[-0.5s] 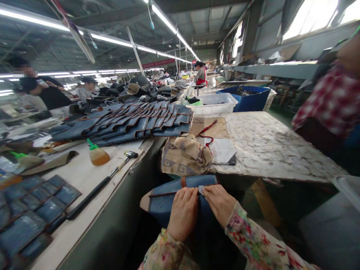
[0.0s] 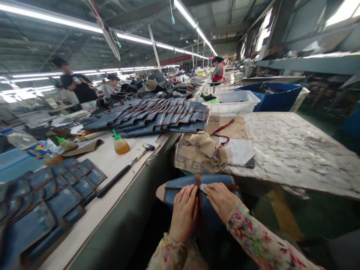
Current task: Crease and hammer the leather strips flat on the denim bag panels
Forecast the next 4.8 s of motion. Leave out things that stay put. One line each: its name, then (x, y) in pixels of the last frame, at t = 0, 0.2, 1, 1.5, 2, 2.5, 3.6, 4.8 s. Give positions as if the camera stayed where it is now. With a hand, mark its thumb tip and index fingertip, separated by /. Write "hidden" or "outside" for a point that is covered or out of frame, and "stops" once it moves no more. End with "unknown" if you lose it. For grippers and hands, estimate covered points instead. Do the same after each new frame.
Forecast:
black-handled hammer: (127, 169) (127, 169) (127, 169) (127, 169) (127, 169) (127, 169) (127, 169) (143, 218)
small white creasing tool: (204, 188) (204, 189) (202, 192) (199, 190) (195, 185) (186, 191) (193, 189) (208, 204)
left hand: (194, 201)/(197, 188) (193, 207)/(198, 192) (196, 199)/(200, 194) (195, 199)/(199, 193) (187, 200)/(191, 189) (179, 201)/(184, 190) (168, 199)/(169, 189) (134, 237)/(135, 248)
right hand: (209, 195)/(202, 189) (211, 195)/(204, 189) (207, 195)/(200, 192) (204, 193)/(197, 190) (200, 190)/(194, 187) (191, 195)/(185, 194) (199, 193)/(191, 192) (217, 213)/(207, 203)

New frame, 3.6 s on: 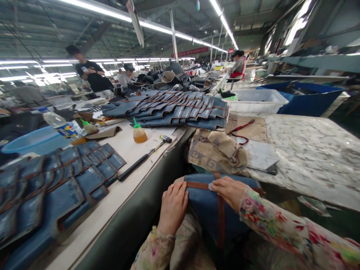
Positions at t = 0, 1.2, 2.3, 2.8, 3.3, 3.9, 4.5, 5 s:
blue denim panel with brown leather strips: (218, 205) (224, 204) (223, 199) (222, 196) (220, 196) (221, 198) (218, 202) (217, 196)
black-handled hammer: (146, 157) (164, 207) (193, 210) (212, 213) (215, 204) (191, 208) (151, 167) (139, 164)
small white creasing tool: (212, 187) (229, 204) (230, 203) (235, 202) (235, 204) (234, 204) (245, 191) (256, 178)
left hand: (186, 193)/(187, 183) (157, 225)/(154, 234) (185, 227)/(185, 235) (204, 223)/(203, 230) (210, 214)/(209, 221) (184, 225)/(184, 229) (148, 177)/(145, 180) (172, 191)/(172, 180)
right hand: (219, 191)/(210, 189) (240, 215)/(228, 204) (241, 214)/(228, 203) (251, 218)/(236, 200) (254, 224)/(235, 201) (254, 222)/(235, 202) (258, 203)/(247, 188) (254, 187)/(248, 181)

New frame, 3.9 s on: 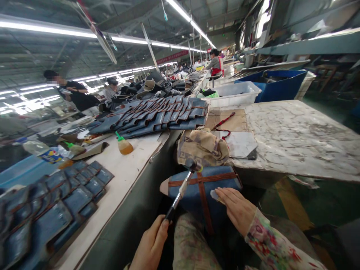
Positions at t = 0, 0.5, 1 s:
black-handled hammer: (174, 206) (135, 176) (124, 175)
small white creasing tool: (215, 194) (224, 181) (233, 167)
left hand: (168, 223)/(171, 227) (133, 186)/(132, 189) (158, 194)/(159, 185)
right hand: (232, 208)/(215, 193) (235, 190)/(225, 178) (232, 176)/(228, 171)

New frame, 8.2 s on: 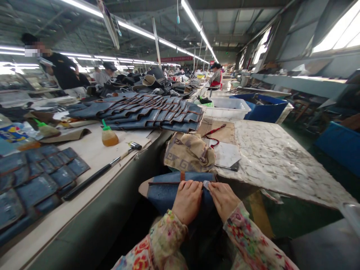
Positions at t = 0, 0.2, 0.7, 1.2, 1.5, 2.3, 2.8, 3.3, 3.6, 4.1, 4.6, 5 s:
small white creasing tool: (207, 184) (198, 184) (188, 185) (186, 186) (185, 189) (182, 182) (194, 186) (175, 185) (166, 184) (150, 184) (174, 187) (195, 197)
left hand: (201, 192)/(205, 184) (191, 193)/(196, 184) (176, 200)/(180, 186) (177, 193)/(180, 187) (179, 194)/(182, 190) (179, 195)/(182, 186) (174, 195)/(179, 186) (167, 197)/(172, 186) (161, 197)/(163, 186) (148, 198)/(149, 187) (148, 197)/(152, 187) (112, 168)/(112, 163)
right hand: (212, 192)/(205, 185) (203, 191)/(196, 184) (192, 192)/(187, 186) (190, 188)/(184, 186) (189, 191)/(183, 190) (186, 186)/(181, 183) (199, 189)/(194, 185) (180, 192)/(175, 188) (169, 190)/(167, 188) (152, 189)/(152, 188) (178, 192)/(173, 190) (202, 207)/(193, 197)

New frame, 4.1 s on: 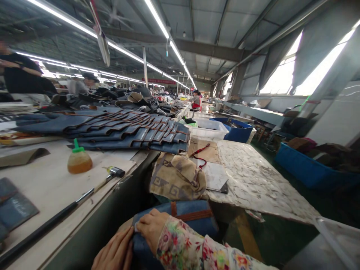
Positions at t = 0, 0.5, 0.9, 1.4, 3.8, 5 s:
blue denim panel with brown leather strips: (173, 232) (181, 241) (180, 240) (183, 242) (181, 236) (174, 239)
black-handled hammer: (74, 205) (74, 205) (72, 207) (115, 258) outside (62, 219)
small white creasing tool: (137, 227) (169, 226) (195, 237) (198, 238) (196, 238) (212, 213)
left hand: (133, 249)/(136, 231) (135, 249)/(140, 230) (83, 209)/(84, 200) (116, 264)/outside outside (62, 229)/(67, 217)
right hand: (141, 235)/(141, 231) (175, 232)/(167, 231) (205, 250)/(193, 237) (208, 250)/(197, 236) (207, 252)/(195, 238) (215, 218)/(211, 213)

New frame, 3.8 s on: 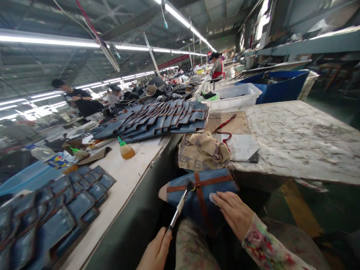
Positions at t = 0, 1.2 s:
black-handled hammer: (171, 226) (125, 185)
small white creasing tool: (213, 197) (231, 180)
left hand: (170, 233)/(172, 245) (125, 189)/(127, 183)
right hand: (224, 207)/(212, 197) (233, 183)/(231, 180)

